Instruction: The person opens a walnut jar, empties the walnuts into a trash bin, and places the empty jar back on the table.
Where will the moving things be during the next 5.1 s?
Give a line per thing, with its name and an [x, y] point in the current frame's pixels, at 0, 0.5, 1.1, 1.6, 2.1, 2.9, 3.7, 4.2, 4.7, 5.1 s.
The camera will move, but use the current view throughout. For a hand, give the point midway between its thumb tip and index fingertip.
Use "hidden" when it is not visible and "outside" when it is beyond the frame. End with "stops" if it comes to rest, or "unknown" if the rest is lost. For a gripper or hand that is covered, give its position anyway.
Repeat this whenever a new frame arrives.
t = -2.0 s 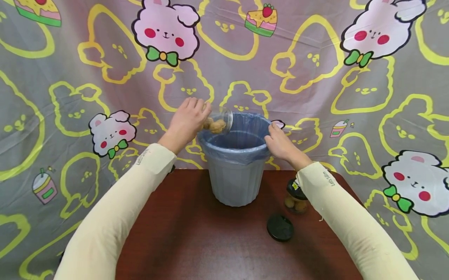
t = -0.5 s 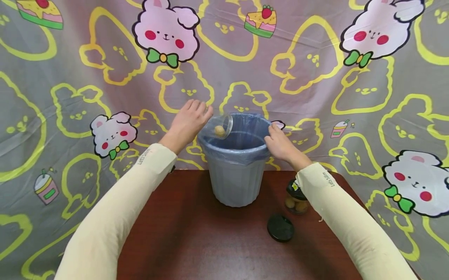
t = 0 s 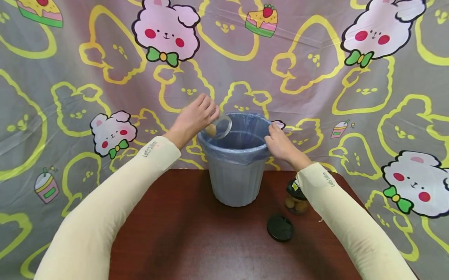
clear plastic jar: [213, 124] [213, 121] [208, 122] [217, 123] [210, 120] [193, 117] [169, 124] [167, 142] [171, 156] [174, 163]
left hand: [205, 111] [203, 109] [197, 114] [206, 111] [197, 113] [184, 119] [167, 132] [166, 148] [170, 160] [172, 166]

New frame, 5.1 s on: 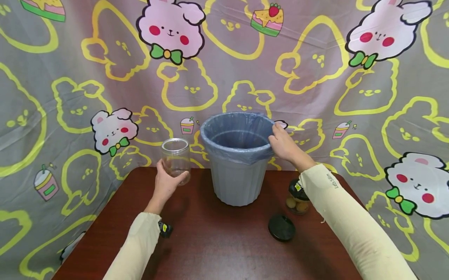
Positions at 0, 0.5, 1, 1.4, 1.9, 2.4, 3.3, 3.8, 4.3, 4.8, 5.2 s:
clear plastic jar: [177, 162] [179, 169] [180, 175] [181, 178] [182, 180] [178, 183] [174, 182] stops
left hand: [175, 165] [179, 173] [180, 178] [181, 181] [181, 184] [177, 187] [174, 187] [172, 188] [172, 188] [169, 183] [163, 178]

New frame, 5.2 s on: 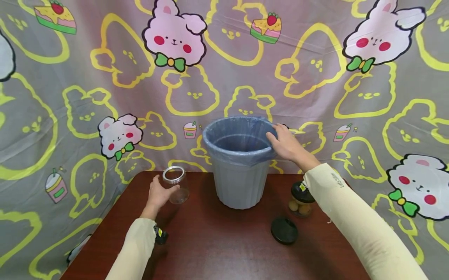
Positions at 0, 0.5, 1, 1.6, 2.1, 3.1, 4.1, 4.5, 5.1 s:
clear plastic jar: [301, 203] [301, 203] [301, 203] [301, 203] [301, 203] [301, 200] [303, 202] [300, 200] [283, 209]
black jar lid: [302, 193] [302, 193] [302, 193] [302, 193] [302, 193] [303, 191] [304, 188] [300, 186] [280, 195]
left hand: [167, 181] [169, 173] [185, 176] [205, 189] [216, 195] [226, 198] [232, 199] [235, 199] [239, 199]
right hand: [270, 129] [283, 131] [297, 149] [306, 173] [313, 187] [302, 200] [302, 195] [300, 195] [283, 205]

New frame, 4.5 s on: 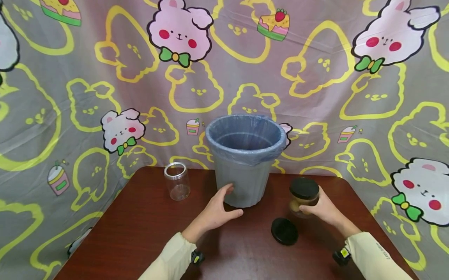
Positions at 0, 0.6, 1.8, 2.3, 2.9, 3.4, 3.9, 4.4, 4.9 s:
clear plastic jar: [302, 201] [285, 209] [264, 219] [260, 221] [257, 220] [256, 219] [254, 215] stops
black jar lid: [304, 187] [283, 196] [253, 211] [248, 213] [243, 211] [243, 210] [242, 208] [242, 205] [242, 209]
left hand: [237, 197] [241, 198] [254, 212] [252, 214] [249, 210] [247, 209] stops
right hand: [302, 196] [285, 205] [260, 218] [256, 219] [253, 221] stops

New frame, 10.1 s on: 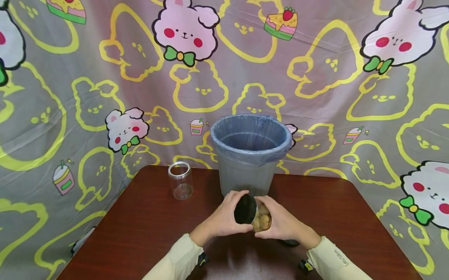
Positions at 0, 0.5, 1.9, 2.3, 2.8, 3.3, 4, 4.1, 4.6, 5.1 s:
black jar lid: [245, 210] [245, 208] [238, 201] [231, 199] [227, 204] [221, 209] [208, 213] [207, 213] [198, 213] [190, 215]
left hand: [250, 210] [250, 208] [243, 199] [236, 198] [229, 204] [223, 211] [209, 214] [208, 214] [200, 214] [191, 216]
right hand: [254, 217] [255, 217] [259, 213] [262, 213] [262, 213] [263, 214] [264, 214] [264, 214] stops

